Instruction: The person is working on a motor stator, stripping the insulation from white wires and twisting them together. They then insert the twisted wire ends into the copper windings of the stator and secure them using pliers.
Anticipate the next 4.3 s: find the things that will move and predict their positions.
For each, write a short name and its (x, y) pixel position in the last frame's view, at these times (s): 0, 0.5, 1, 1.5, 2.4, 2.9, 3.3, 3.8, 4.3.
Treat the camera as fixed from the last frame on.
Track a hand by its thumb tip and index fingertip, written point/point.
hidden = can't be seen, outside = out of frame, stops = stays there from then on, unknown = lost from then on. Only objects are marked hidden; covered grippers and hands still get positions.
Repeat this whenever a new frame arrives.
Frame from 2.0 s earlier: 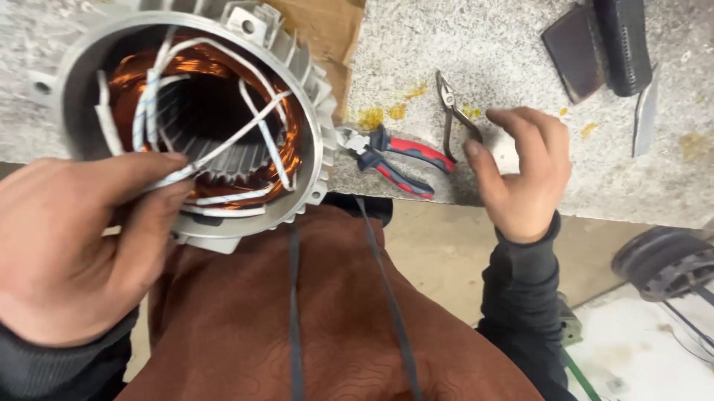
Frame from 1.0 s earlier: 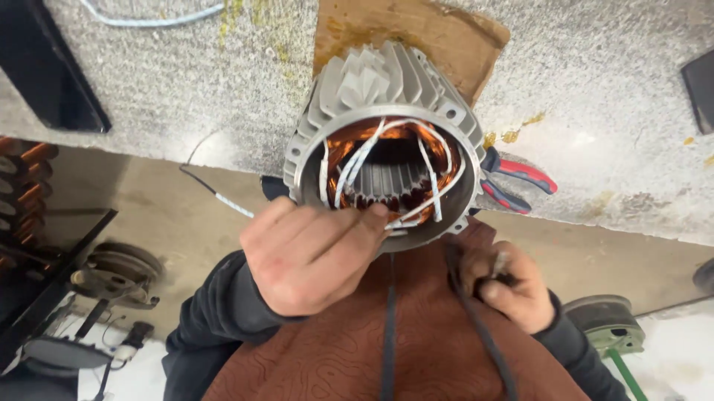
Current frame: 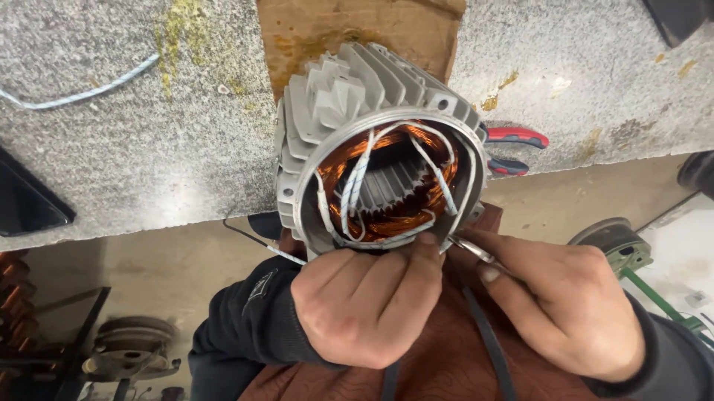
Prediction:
small metal needle-nose pliers: (480, 253) (472, 251) (468, 244) (467, 247) (460, 247) (466, 245) (459, 246) (459, 248) (455, 244)
white sleeved lead wire: (446, 243) (442, 236) (440, 229) (436, 226) (438, 234) (441, 232) (438, 231) (439, 234) (443, 248)
left hand: (413, 243)/(422, 239) (406, 246)/(423, 230) (408, 248)/(424, 223) (418, 240)/(422, 223) (421, 241)/(420, 231) (411, 234)/(420, 232) (408, 238)/(420, 226) (414, 239)/(422, 230) (432, 257)/(429, 236)
right hand: (494, 277)/(474, 242) (488, 275)/(471, 243) (480, 262)/(462, 223) (477, 263)/(462, 242) (470, 265)/(455, 238) (481, 273)/(476, 250) (471, 270)/(460, 240) (464, 268)/(477, 253) (456, 270)/(453, 248)

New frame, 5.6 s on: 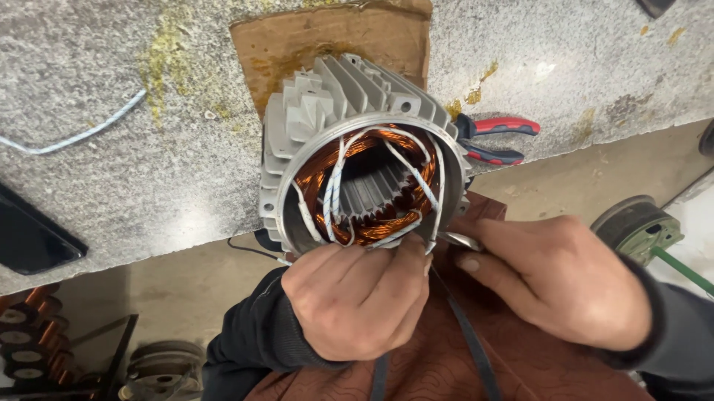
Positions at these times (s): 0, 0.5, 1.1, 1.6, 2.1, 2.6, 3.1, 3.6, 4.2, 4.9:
small metal needle-nose pliers: (464, 241) (468, 242) (471, 237) (468, 238) (547, 141) (525, 51) (512, 49) stops
white sleeved lead wire: (432, 243) (437, 237) (437, 227) (437, 228) (438, 242) (432, 264) (360, 304) (347, 279) (338, 272) (347, 297)
left hand: (417, 255)/(415, 238) (410, 251)/(421, 235) (405, 236)/(419, 232) (411, 238)/(416, 232) (417, 249)/(418, 241) (422, 272)/(426, 271) (344, 347)/(323, 316) (311, 363)/(316, 351) (298, 363)/(300, 362) (299, 368)/(305, 365)
right hand: (468, 266)/(464, 238) (483, 268)/(480, 234) (492, 263)/(508, 239) (486, 260)/(503, 235) (541, 177)/(539, 176) (560, 101)/(576, 84) (377, 343)/(356, 323) (333, 364)/(326, 361) (327, 344)/(328, 353) (388, 277)/(359, 293)

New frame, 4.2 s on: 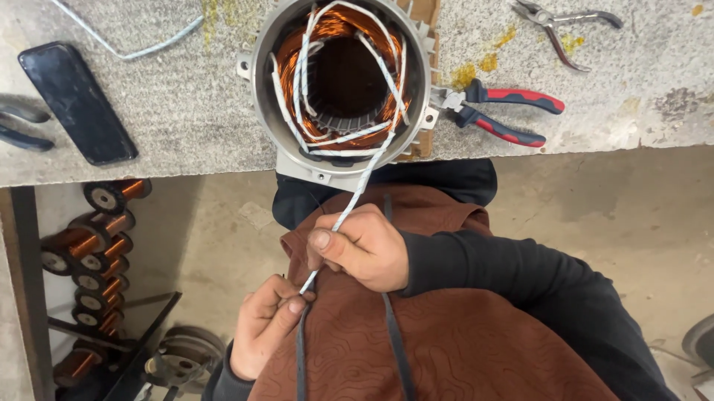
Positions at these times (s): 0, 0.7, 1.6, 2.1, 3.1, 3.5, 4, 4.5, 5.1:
small metal needle-nose pliers: (553, 23) (553, 23) (553, 23) (553, 23) (578, 17) (608, 4) (443, 94) (428, 98) (404, 89)
white sleeved lead wire: (350, 205) (352, 223) (363, 225) (376, 216) (358, 209) (373, 175) (380, 86) (377, 106) (370, 105)
left hand: (299, 300)/(302, 305) (298, 302)/(305, 304) (307, 300)/(322, 290) (301, 285)/(315, 269) (304, 213)/(311, 192) (342, 215)/(330, 172) (374, 113)/(373, 70) (352, 127)/(368, 99) (340, 129)/(358, 99)
right hand: (317, 237)/(321, 266) (382, 171)/(358, 198) (411, 138)/(393, 162) (493, 99)/(464, 116) (598, 44)/(607, 20) (592, 12)/(602, 1) (465, 26)/(427, 33) (458, 52)/(415, 50) (424, 32)/(378, 29)

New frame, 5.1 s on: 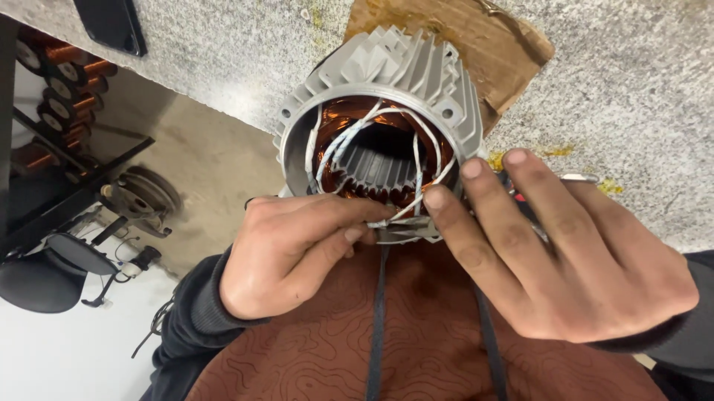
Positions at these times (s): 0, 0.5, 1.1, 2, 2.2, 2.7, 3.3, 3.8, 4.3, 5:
small metal needle-nose pliers: (430, 228) (407, 234) (383, 230) (364, 233) (377, 213) (358, 202) (361, 200) (369, 197) (382, 201) (373, 200)
white sleeved lead wire: (388, 221) (381, 224) (375, 219) (331, 259) (345, 252) (344, 254) (344, 250) (356, 247) (361, 246) (365, 246)
left hand: (345, 225)/(380, 208) (347, 226)/(378, 207) (351, 226)/(371, 206) (284, 280)/(283, 260) (278, 275)/(276, 264) (276, 278)/(280, 260) (269, 273)/(279, 253) (279, 269)/(280, 255) (281, 272)/(282, 259) (284, 275)/(285, 262)
right hand: (483, 204)/(440, 177) (470, 214)/(430, 176) (464, 214)/(416, 178) (425, 191)/(423, 187) (429, 178)/(441, 168) (414, 174)/(428, 162) (417, 166)/(436, 160) (425, 191)/(434, 172) (440, 200)/(451, 179) (433, 184)/(451, 160)

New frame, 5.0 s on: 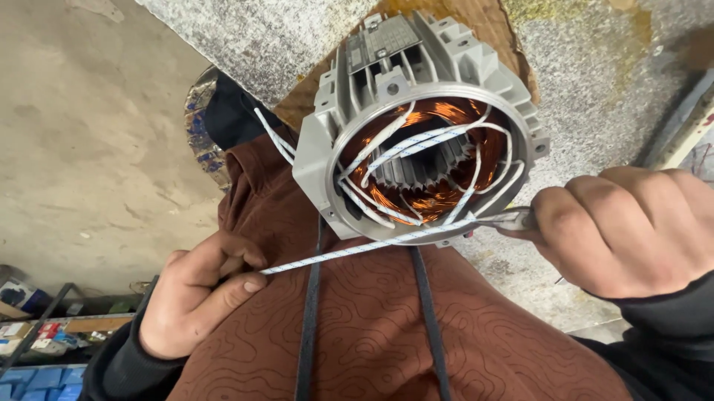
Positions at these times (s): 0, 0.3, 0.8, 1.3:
small metal needle-nose pliers: (518, 219) (518, 227) (545, 171) (551, 188)
white sleeved lead wire: (366, 247) (367, 253) (368, 256) (380, 277)
left hand: (256, 278)/(254, 261) (256, 281)/(259, 269) (264, 276)/(260, 262) (275, 278)/(278, 267)
right hand: (532, 208)/(563, 193) (534, 203)/(557, 191) (545, 171)/(553, 159) (449, 288)/(441, 268)

